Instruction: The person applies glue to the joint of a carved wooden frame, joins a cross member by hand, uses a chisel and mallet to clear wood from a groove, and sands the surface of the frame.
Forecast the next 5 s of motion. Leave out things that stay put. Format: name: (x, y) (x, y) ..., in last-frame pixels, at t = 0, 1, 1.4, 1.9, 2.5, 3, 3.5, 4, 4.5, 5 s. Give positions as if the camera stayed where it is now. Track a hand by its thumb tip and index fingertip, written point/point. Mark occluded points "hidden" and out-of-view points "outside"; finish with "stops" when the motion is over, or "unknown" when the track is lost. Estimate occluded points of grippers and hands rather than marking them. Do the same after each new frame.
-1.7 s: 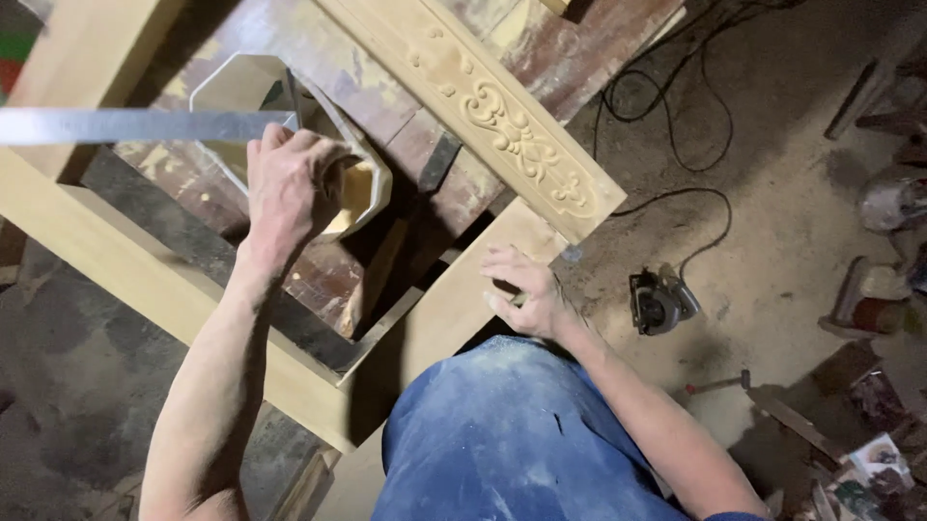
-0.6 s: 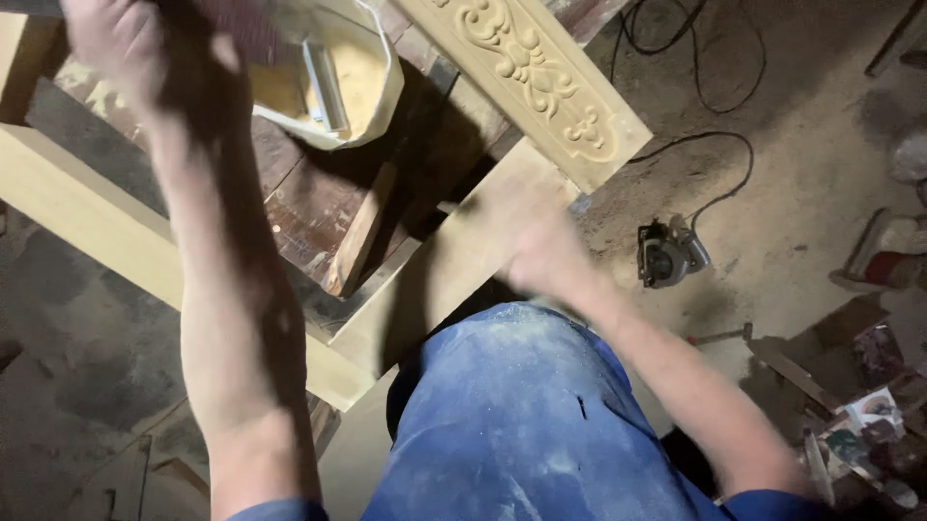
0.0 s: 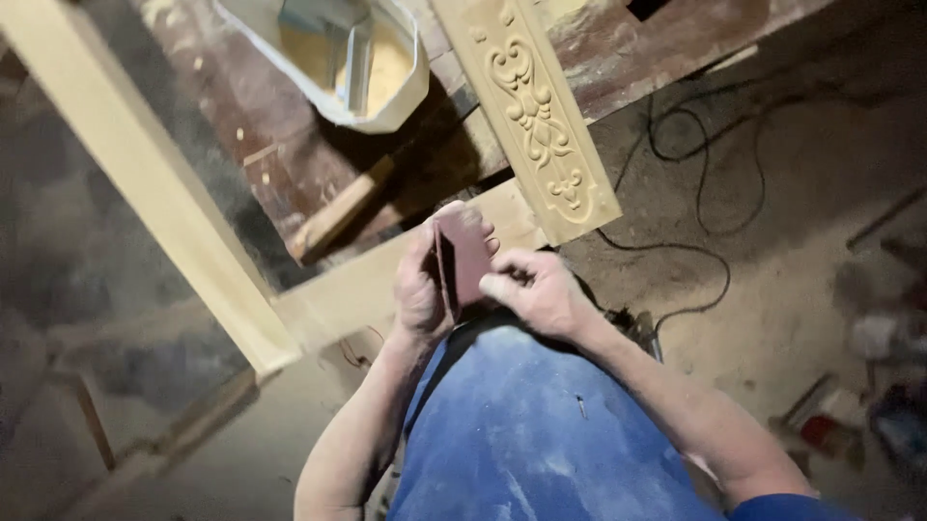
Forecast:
folded maroon sandpaper: (465, 260) (508, 221) (521, 237) (497, 190) (499, 189) (527, 245) (501, 198) (510, 212) (395, 175) (502, 202)
left hand: (429, 226)/(458, 205) (528, 216)/(507, 194) (536, 234)/(527, 209) (508, 197)/(501, 170) (503, 195)/(501, 165) (544, 247)/(532, 230) (511, 205)/(507, 180) (520, 211)/(513, 195) (423, 166)/(388, 157) (519, 206)/(507, 183)
right hand: (480, 279)/(484, 279) (557, 164)/(574, 96) (557, 171)/(576, 97) (563, 160)/(576, 92) (563, 155)/(578, 91) (562, 161)/(577, 96) (562, 155)/(580, 92) (562, 162)/(575, 96) (568, 153)/(582, 92) (533, 213)/(511, 185)

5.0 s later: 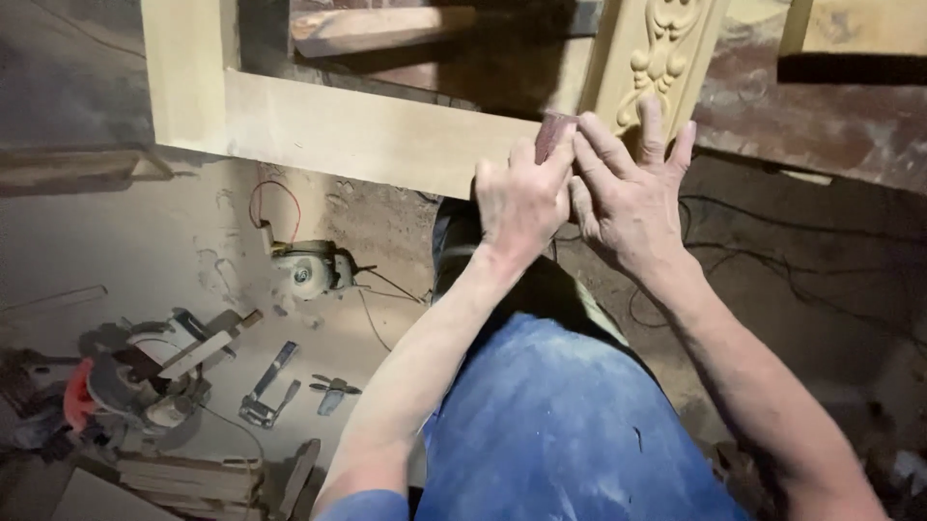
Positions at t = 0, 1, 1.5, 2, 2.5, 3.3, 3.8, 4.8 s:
folded maroon sandpaper: (555, 145) (555, 168) (561, 134) (491, 84) (545, 196) (501, 85) (551, 180) (560, 138)
left hand: (565, 161)/(575, 129) (553, 182)/(572, 150) (565, 147)/(579, 113) (501, 81)/(503, 52) (562, 199)/(569, 177) (521, 94)/(514, 48) (554, 204)/(555, 174) (565, 163)/(571, 134)
right hand: (573, 177)/(576, 135) (569, 221)/(566, 165) (570, 196)/(572, 133) (663, 144)/(664, 129) (637, 160)/(654, 120) (652, 163)/(676, 123) (636, 178)/(647, 135) (631, 183)/(624, 138)

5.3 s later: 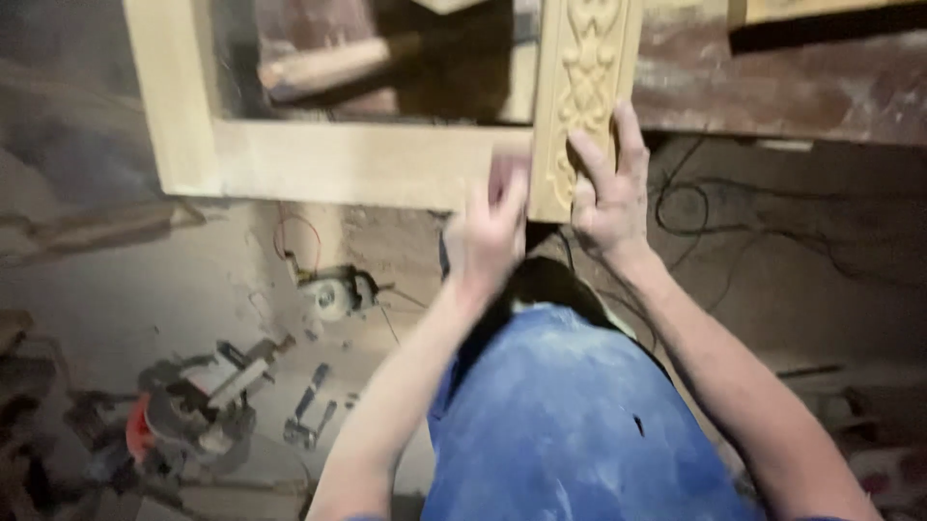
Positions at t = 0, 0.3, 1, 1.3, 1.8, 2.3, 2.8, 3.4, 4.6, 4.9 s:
folded maroon sandpaper: (508, 181) (510, 158) (510, 144) (508, 130) (506, 184) (520, 138) (511, 164) (515, 158) (506, 195) (506, 207)
left hand: (520, 199)/(521, 166) (529, 188)/(523, 158) (539, 164)/(521, 139) (518, 145)/(519, 123) (508, 197)/(515, 177) (503, 163)/(526, 129) (518, 185)/(528, 158) (520, 178)/(529, 151) (514, 202)/(517, 191) (518, 202)/(516, 192)

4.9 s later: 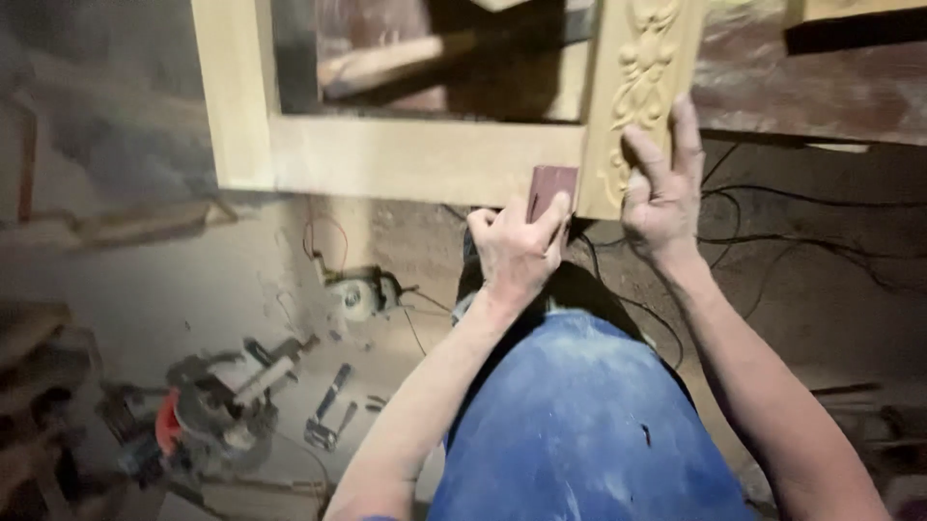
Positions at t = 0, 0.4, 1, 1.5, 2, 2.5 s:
folded maroon sandpaper: (552, 198) (560, 149) (547, 186) (555, 167) (542, 88) (554, 127)
left hand: (565, 193)/(562, 183) (561, 164)/(569, 146) (557, 189)/(559, 181) (561, 185)/(568, 158) (553, 98)/(532, 55) (570, 141)/(559, 107)

